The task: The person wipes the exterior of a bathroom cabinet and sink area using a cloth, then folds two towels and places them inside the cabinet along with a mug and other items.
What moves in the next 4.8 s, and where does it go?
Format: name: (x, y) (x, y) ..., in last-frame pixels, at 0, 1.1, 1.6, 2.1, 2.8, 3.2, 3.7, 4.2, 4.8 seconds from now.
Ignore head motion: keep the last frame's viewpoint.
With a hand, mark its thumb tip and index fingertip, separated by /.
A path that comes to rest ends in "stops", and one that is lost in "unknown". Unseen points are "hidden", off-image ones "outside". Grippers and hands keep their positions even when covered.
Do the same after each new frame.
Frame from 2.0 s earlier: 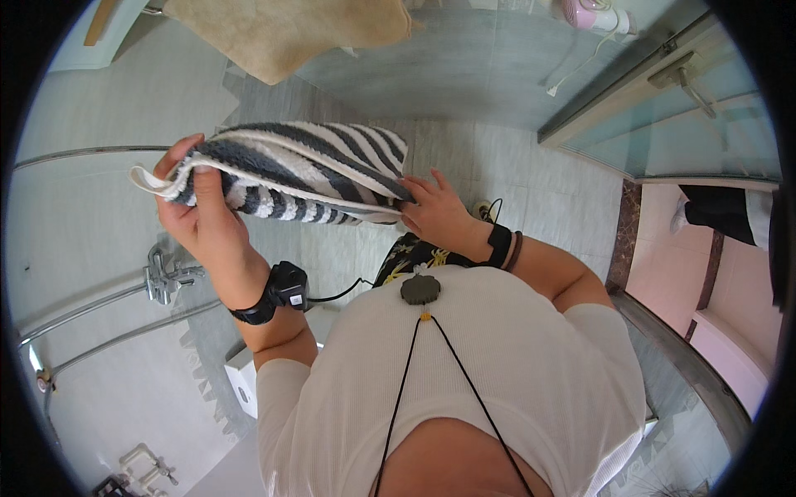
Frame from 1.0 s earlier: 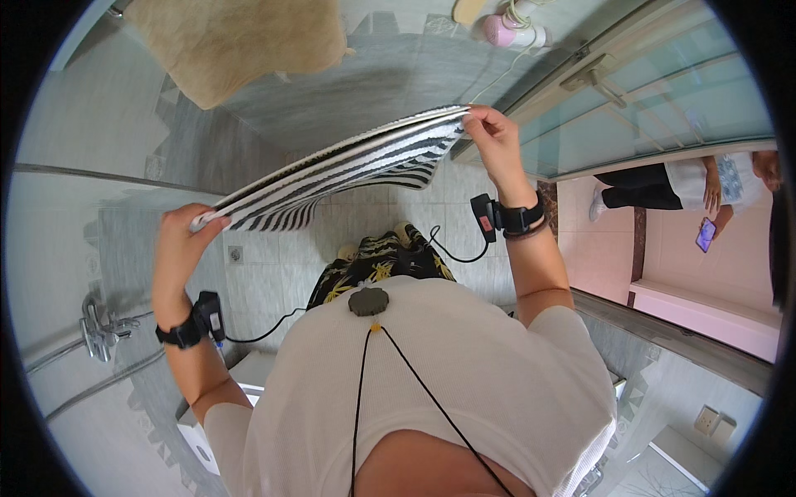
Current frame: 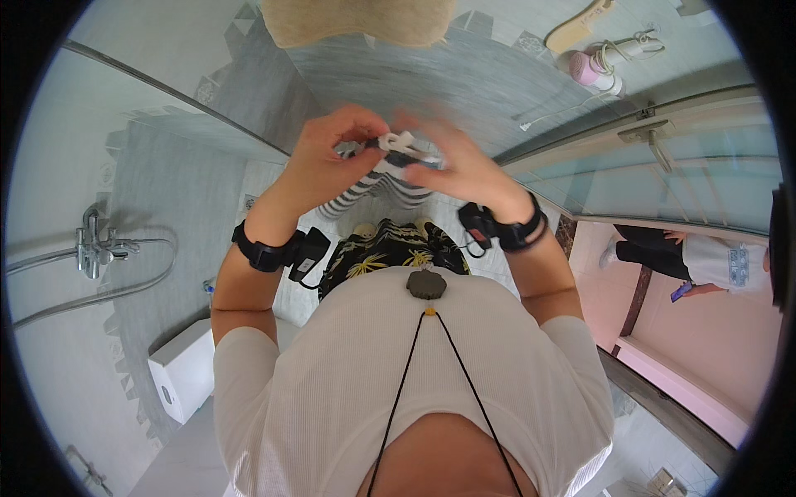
gray and white striped towel: (388, 171) (407, 125) (392, 100) (401, 135) (444, 144) (508, 94) (556, 17) outside outside
left hand: (374, 149)/(375, 122) (324, 120)/(326, 118) (399, 120)/(403, 120) (372, 106)/(378, 96) (410, 190)/(420, 136) (466, 108)/(471, 95) outside outside outside
right hand: (421, 156)/(417, 122) (507, 99)/(501, 109) (416, 122)/(421, 98) (455, 148)/(489, 102) (494, 117)/(477, 104) (591, 99)/(555, 78) (609, 26)/(581, 10) outside outside

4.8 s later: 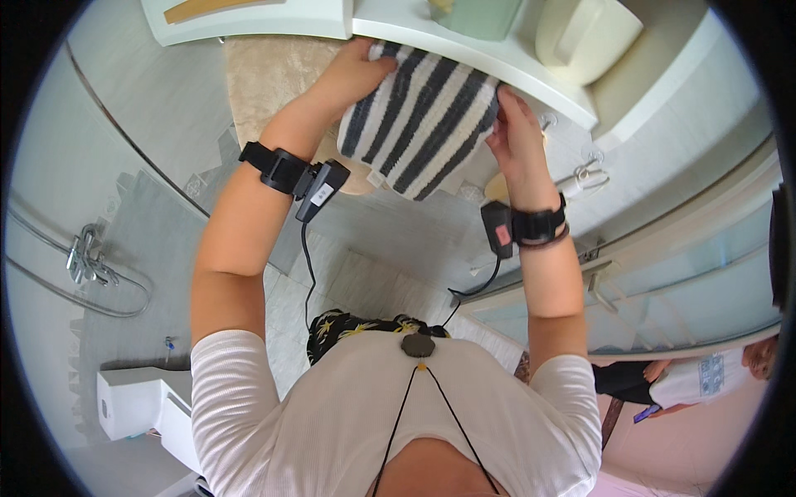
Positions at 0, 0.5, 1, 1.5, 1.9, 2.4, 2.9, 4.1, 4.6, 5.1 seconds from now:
gray and white striped towel: (418, 118) (398, 123) (386, 116) (373, 112) (370, 109) (379, 112) (405, 103) (503, 189) (478, 308) (478, 308)
left hand: (395, 61)/(394, 45) (379, 47)/(375, 29) (376, 52)/(379, 30) (238, 55)/(223, 60) (244, 51)/(246, 51) (249, 62)/(236, 57) (401, 91)/(418, 51) (419, 108)/(431, 59) (388, 353)/(401, 347) (383, 420)/(393, 410)
right hand: (500, 94)/(494, 85) (450, 113)/(464, 82) (486, 104)/(491, 75) (446, 106)/(432, 65) (412, 95)/(436, 61) (397, 90)/(419, 62) (466, 110)/(498, 89) (432, 352)/(434, 347) (381, 479)/(393, 481) outside

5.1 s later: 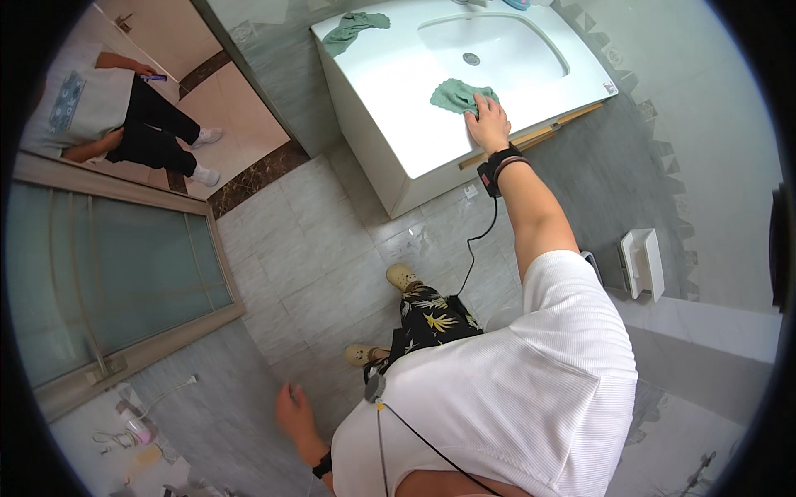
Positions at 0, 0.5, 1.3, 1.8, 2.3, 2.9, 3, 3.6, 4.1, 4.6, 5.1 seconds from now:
green cleaning cloth: (460, 97) (224, 310) (189, 496) outside outside outside outside (156, 487) (134, 482) (128, 475) (132, 486)
left hand: (298, 391)/(287, 387) (254, 317)/(216, 301) (194, 486)/(190, 476) unknown
right hand: (469, 116)/(475, 103) (275, 313)/(254, 308) (183, 473)/(183, 466) (156, 480)/(164, 486) outside outside outside (178, 483)/(171, 486) (163, 474)/(142, 473) (154, 467)/(135, 464) (153, 474)/(138, 472)

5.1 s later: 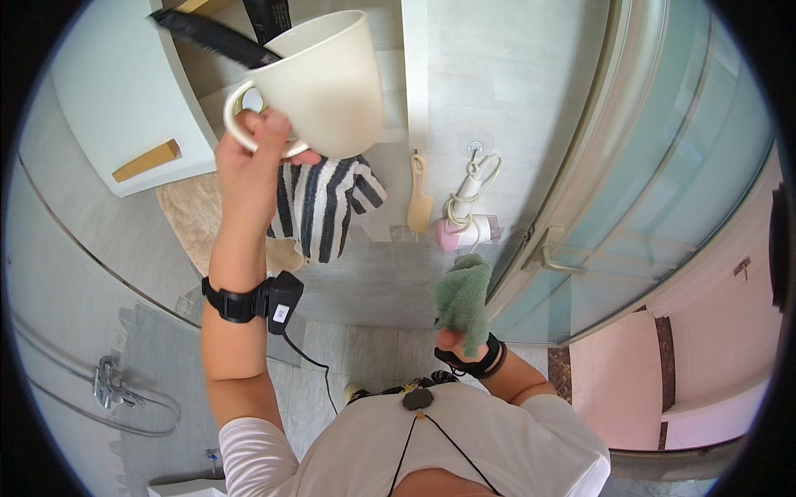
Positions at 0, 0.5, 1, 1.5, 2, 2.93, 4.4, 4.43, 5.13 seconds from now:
green cleaning cloth: (463, 301) (404, 310) (437, 385) (436, 479) outside outside outside outside outside
cream mug with black packet: (321, 87) (352, 255) (421, 336) (477, 460) outside outside hidden hidden hidden
green mug with yellow handle and black packet: (294, 91) (294, 91) (294, 91) (294, 91) (294, 91) (294, 91) (293, 59) (308, 72) outside
left hand: (278, 118)/(268, 147) (339, 301)/(327, 300) (377, 335)/(375, 304) (442, 427)/(451, 420) outside outside (224, 56)/(242, 57) (241, 65)/(262, 64) outside
right hand: (445, 328)/(457, 290) (358, 326)/(355, 291) (447, 306)/(413, 300) (494, 454)/(480, 440) outside outside outside outside outside

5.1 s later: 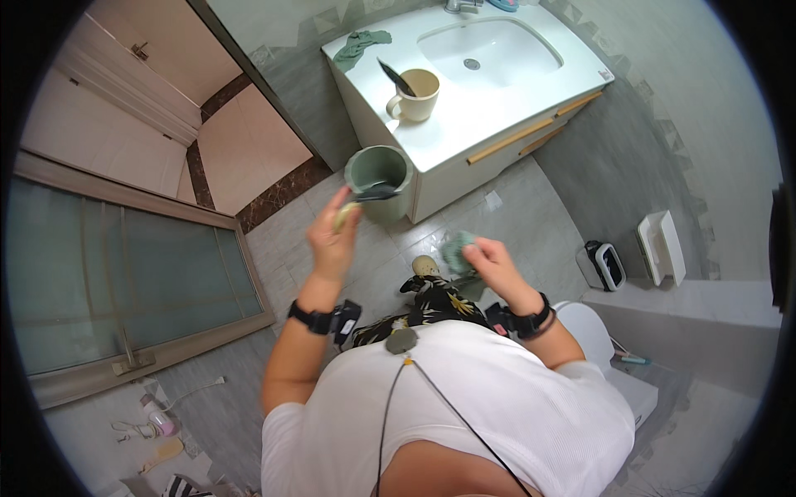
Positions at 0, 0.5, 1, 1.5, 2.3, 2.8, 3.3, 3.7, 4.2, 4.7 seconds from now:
green cleaning cloth: (459, 256) (539, 232) (526, 231) (361, 243) (159, 445) outside outside outside outside hidden
green mug with yellow handle and black packet: (378, 183) (454, 116) (452, 118) (452, 118) (452, 118) (452, 118) (452, 118) (452, 118) (452, 118) hidden
left hand: (359, 209)/(349, 190) (442, 143)/(435, 145) (428, 158)/(412, 145) (282, 334)/(273, 332) (247, 461)/(243, 463) outside outside outside outside outside
right hand: (466, 249)/(467, 263) (552, 218)/(544, 233) (544, 215)/(533, 221) (364, 245)/(348, 231) (192, 464)/(178, 472) outside outside outside outside unknown

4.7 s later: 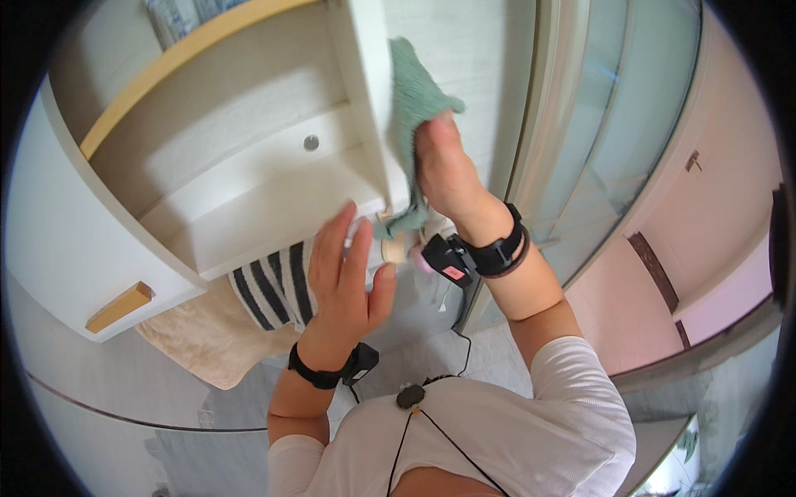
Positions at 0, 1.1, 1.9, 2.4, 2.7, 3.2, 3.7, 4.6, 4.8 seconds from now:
green cleaning cloth: (414, 118) (377, 112) (422, 234) (203, 296) (151, 312) (105, 316) (106, 230) (148, 267) (149, 274)
left hand: (385, 260)/(363, 220) (435, 179)/(343, 125) (345, 300)/(310, 260) (211, 384)/(194, 357) (189, 402)/(173, 382) (189, 413)/(176, 399) (199, 394)/(182, 380) (214, 394)/(197, 380) (216, 394)/(199, 380)
right hand: (434, 100)/(395, 75) (390, 107)/(347, 113) (367, 267)/(357, 237) (200, 308)/(181, 302) (153, 324)/(139, 317) (112, 332)/(106, 324) (117, 249)/(103, 230) (159, 280)/(147, 270) (157, 300)/(155, 297)

